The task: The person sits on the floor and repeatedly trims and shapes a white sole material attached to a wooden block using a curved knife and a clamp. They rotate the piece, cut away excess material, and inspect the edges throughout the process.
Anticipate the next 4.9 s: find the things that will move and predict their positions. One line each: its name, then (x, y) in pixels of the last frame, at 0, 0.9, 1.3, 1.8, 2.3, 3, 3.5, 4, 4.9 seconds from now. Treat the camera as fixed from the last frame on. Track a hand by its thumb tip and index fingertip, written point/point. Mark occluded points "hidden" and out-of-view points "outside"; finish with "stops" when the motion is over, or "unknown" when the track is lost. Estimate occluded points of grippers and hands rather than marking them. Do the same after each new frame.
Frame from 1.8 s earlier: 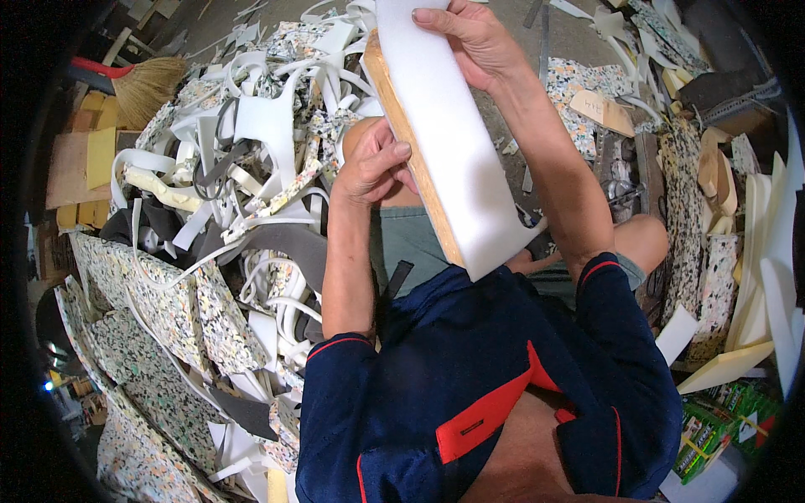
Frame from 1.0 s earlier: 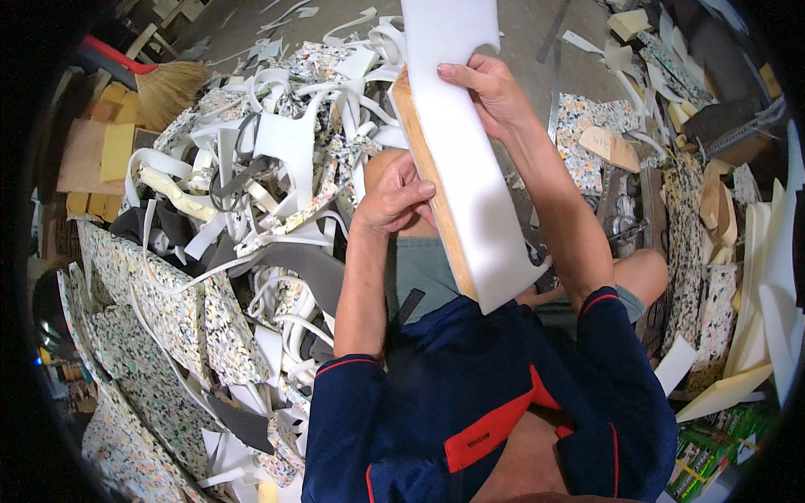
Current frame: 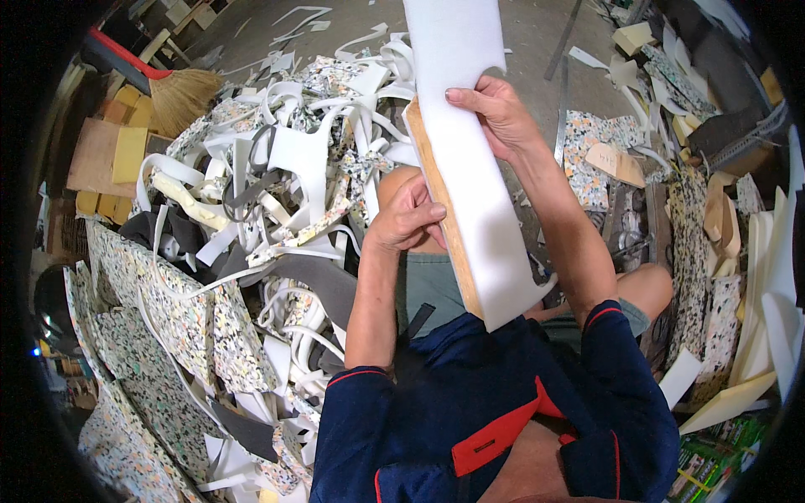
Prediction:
wooden block with foam padding: (444, 211) (454, 179) (463, 171) (446, 167) (422, 141) (431, 128) (434, 127) (469, 159) (540, 162)
white foam sheet: (465, 145) (457, 120) (454, 76) (442, 110) (419, 84) (420, 141) (429, 155) (417, 70) (539, 57)
left hand: (443, 206)/(457, 175) (457, 180)/(448, 160) (478, 184)/(460, 150) (447, 160)/(437, 143) (424, 147)/(425, 129) (360, 126)/(381, 102) (338, 126)/(376, 96) (403, 109)/(452, 86) (490, 131)/(508, 104)
right hand: (453, 94)/(441, 87) (482, 112)/(470, 77) (473, 131)/(472, 86) (505, 86)/(452, 80) (450, 190)/(448, 117) (485, 196)/(556, 148) (495, 206)/(553, 149) (554, 173)/(506, 102) (573, 220)/(586, 147)

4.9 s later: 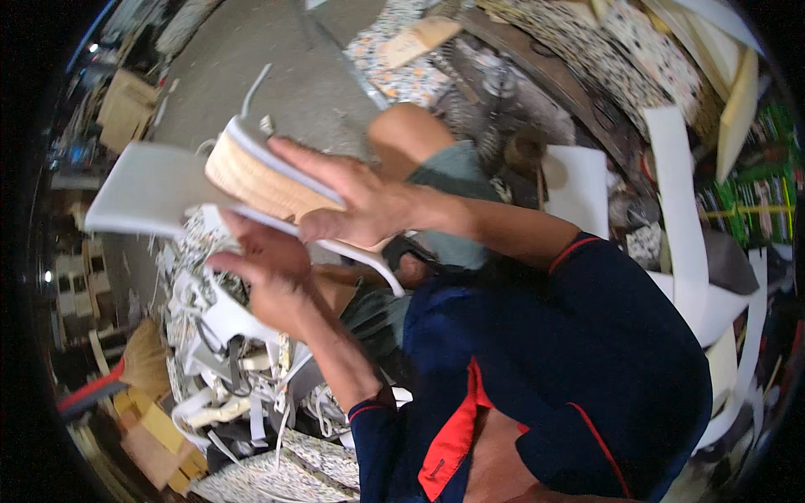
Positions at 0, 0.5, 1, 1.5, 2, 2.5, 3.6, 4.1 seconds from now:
wooden block with foam padding: (279, 192) (317, 181) (297, 197) (290, 207) stops
white foam sheet: (157, 189) (227, 234) (229, 269) (224, 240) (226, 245) (230, 251) (238, 264) (238, 267)
long knife with wooden handle: hidden hidden hidden hidden (398, 119) (398, 165) (393, 179) (386, 192)
left hand: (203, 268)/(223, 187) (278, 229)/(235, 218) (234, 296)/(239, 243) (168, 297)/(177, 260) (200, 241)/(197, 253) (201, 254)/(200, 268) (201, 258)/(204, 277) (195, 265)/(200, 281)
right hand: (303, 242)/(282, 137) (362, 235)/(318, 157) (415, 149)/(422, 151) (414, 212)/(409, 200) (434, 113)/(400, 110) (390, 130)/(375, 140) (414, 171)/(386, 166) (433, 198)/(376, 182)

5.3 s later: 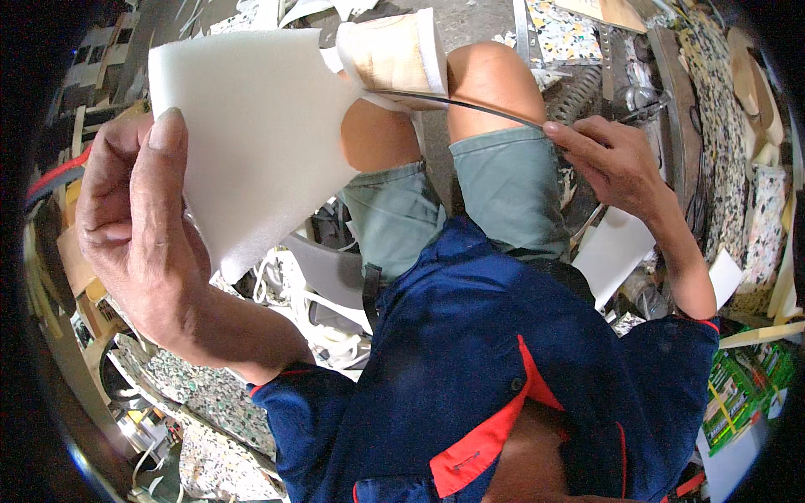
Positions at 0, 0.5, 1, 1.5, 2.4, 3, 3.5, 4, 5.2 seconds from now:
wooden block with foam padding: (390, 57) (390, 57) (390, 57) (381, 10) (421, 76) stops
white foam sheet: (252, 138) (240, 150) (355, 155) (344, 129) (296, 115) (217, 142) stops
long knife with wooden handle: (509, 116) (514, 116) (544, 57) outside outside (511, 86) (522, 94) (522, 96) (484, 53)
thin white foam strip: hidden hidden hidden hidden (401, 153) (401, 153) (403, 135) (400, 130) (395, 129)
left hand: (164, 123)/(172, 129) (146, 139)/(164, 150) (213, 148)/(307, 98) (173, 80)/(321, 30) (173, 167)/(212, 149) (353, 77)/(324, 40) (337, 72)/(321, 68) (409, 136)/(386, 126) (387, 117)/(390, 106)
right hand: (570, 153)/(545, 128) (599, 160)/(569, 135) (541, 119)/(537, 98) (457, 4)/(455, 7) (500, 16)/(494, 25) (558, 151)/(551, 110) (565, 143)/(555, 101) (569, 144)/(558, 104) (489, 97)/(487, 95)

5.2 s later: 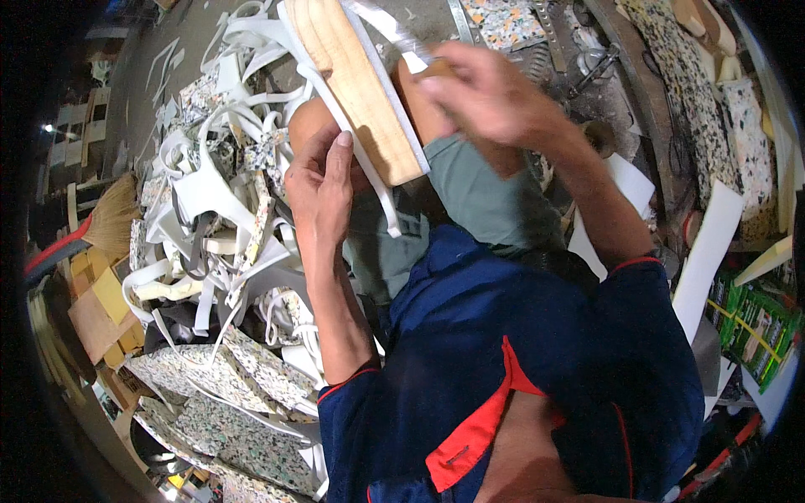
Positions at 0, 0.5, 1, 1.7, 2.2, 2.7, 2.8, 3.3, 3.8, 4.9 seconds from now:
wooden block with foam padding: (356, 91) (372, 122) (376, 126) (384, 124) stops
long knife with wooden handle: (413, 53) (380, 46) (406, 48) (496, 107) (477, 113) (477, 126) (467, 122) (482, 145) (505, 171) (530, 192)
thin white foam strip: (355, 145) (364, 144) (362, 142) (380, 151) (371, 147) (375, 142) (371, 144) (359, 155) (361, 166) (374, 207)
left hand: (342, 133)/(346, 125) (349, 127)/(360, 118) (368, 131)/(362, 121) (317, 105)/(308, 86) (298, 82)/(293, 71) (294, 52)/(307, 30) (296, 56)/(307, 37) (292, 60)/(302, 41) (293, 91)/(317, 56) (331, 169)/(348, 160)
right hand: (426, 90)/(428, 91) (377, 77)/(395, 88) (408, 79)/(394, 89) (559, 165)/(541, 133) (556, 168)/(528, 130) (557, 180)/(534, 148) (543, 171)/(520, 137) (554, 187)/(527, 148) (590, 209)/(562, 174) (605, 208)/(581, 182)

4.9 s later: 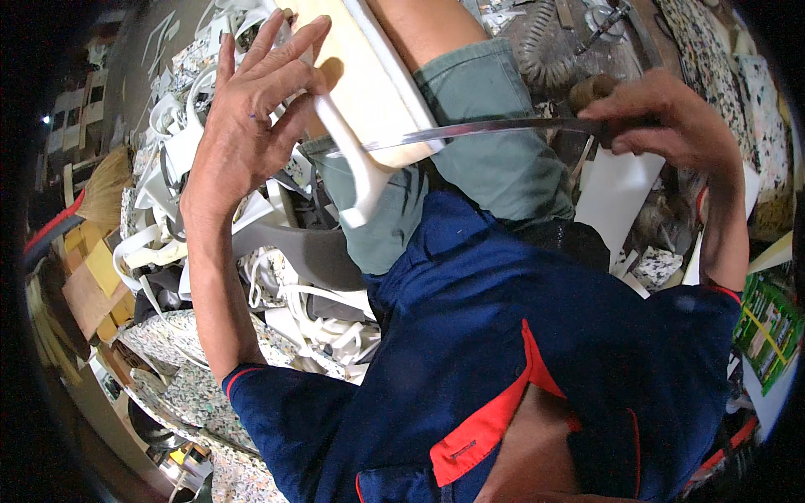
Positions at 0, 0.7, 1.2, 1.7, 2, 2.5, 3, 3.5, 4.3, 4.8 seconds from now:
wooden block with foam padding: (361, 75) (361, 75) (361, 75) (361, 75) (361, 75) (361, 75) (361, 75) (346, 78) (351, 75) (331, 38)
long knife with wooden handle: (528, 123) (526, 128) (541, 142) (538, 145) (527, 147) (532, 149) (627, 120) (410, 15) outside outside
thin white foam strip: (345, 138) (335, 161) (344, 184) (344, 194) (342, 202) (343, 211) (337, 197) (296, 139) (238, 34) (252, 1)
left hand: (296, 96)/(314, 84) (332, 221)/(289, 200) (352, 209)/(334, 215) (358, 220)/(337, 228) (357, 227)/(335, 236) (358, 240)/(335, 250) (349, 240)/(302, 218) (346, 191)/(321, 165) (209, 44)/(280, 62) (271, 11)/(293, 52)
right hand: (617, 146)/(587, 113) (615, 143)/(579, 113) (635, 159)/(602, 134) (629, 165)/(601, 142) (618, 155)/(584, 139) (612, 155)/(579, 141) (659, 163)/(655, 132) (397, 70)/(389, 38) (396, 1)/(403, 18) outside/(407, 2)

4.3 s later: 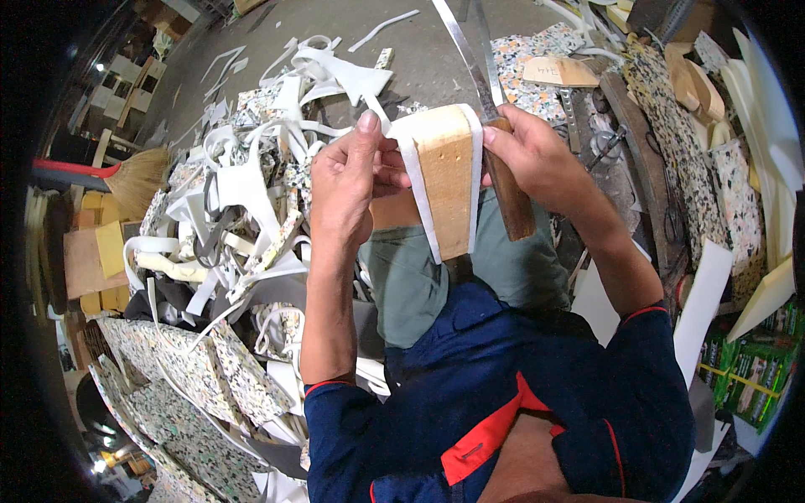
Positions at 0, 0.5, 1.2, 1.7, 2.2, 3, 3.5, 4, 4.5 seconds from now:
wooden block with foam padding: (443, 176) (435, 146) (413, 150) (413, 150) (413, 150) (413, 150) (413, 150) (400, 98) (379, 61)
long knife with wooden handle: (485, 101) (486, 101) (541, 159) (518, 160) (518, 166) (559, 147) (519, 151) (476, 158) (476, 158)
thin white foam strip: (377, 116) (383, 92) (323, 105) (316, 105) (313, 115) (188, 198) hidden hidden hidden
left hand: (366, 113)/(393, 149) (399, 108)/(398, 144) (350, 114)/(345, 145) (346, 112)/(342, 137) (330, 121)/(325, 133) (164, 213)/(189, 200) (417, 201)/(383, 161) (315, 104)/(363, 102) (426, 105)/(342, 81)
right hand: (480, 134)/(476, 144) (485, 130)/(479, 131) (623, 207)/(608, 173) (600, 197)/(582, 160) (597, 201)/(582, 166) (564, 165)/(564, 147) (441, 163)/(440, 92) (384, 11)/(407, 6) (381, 15)/outside

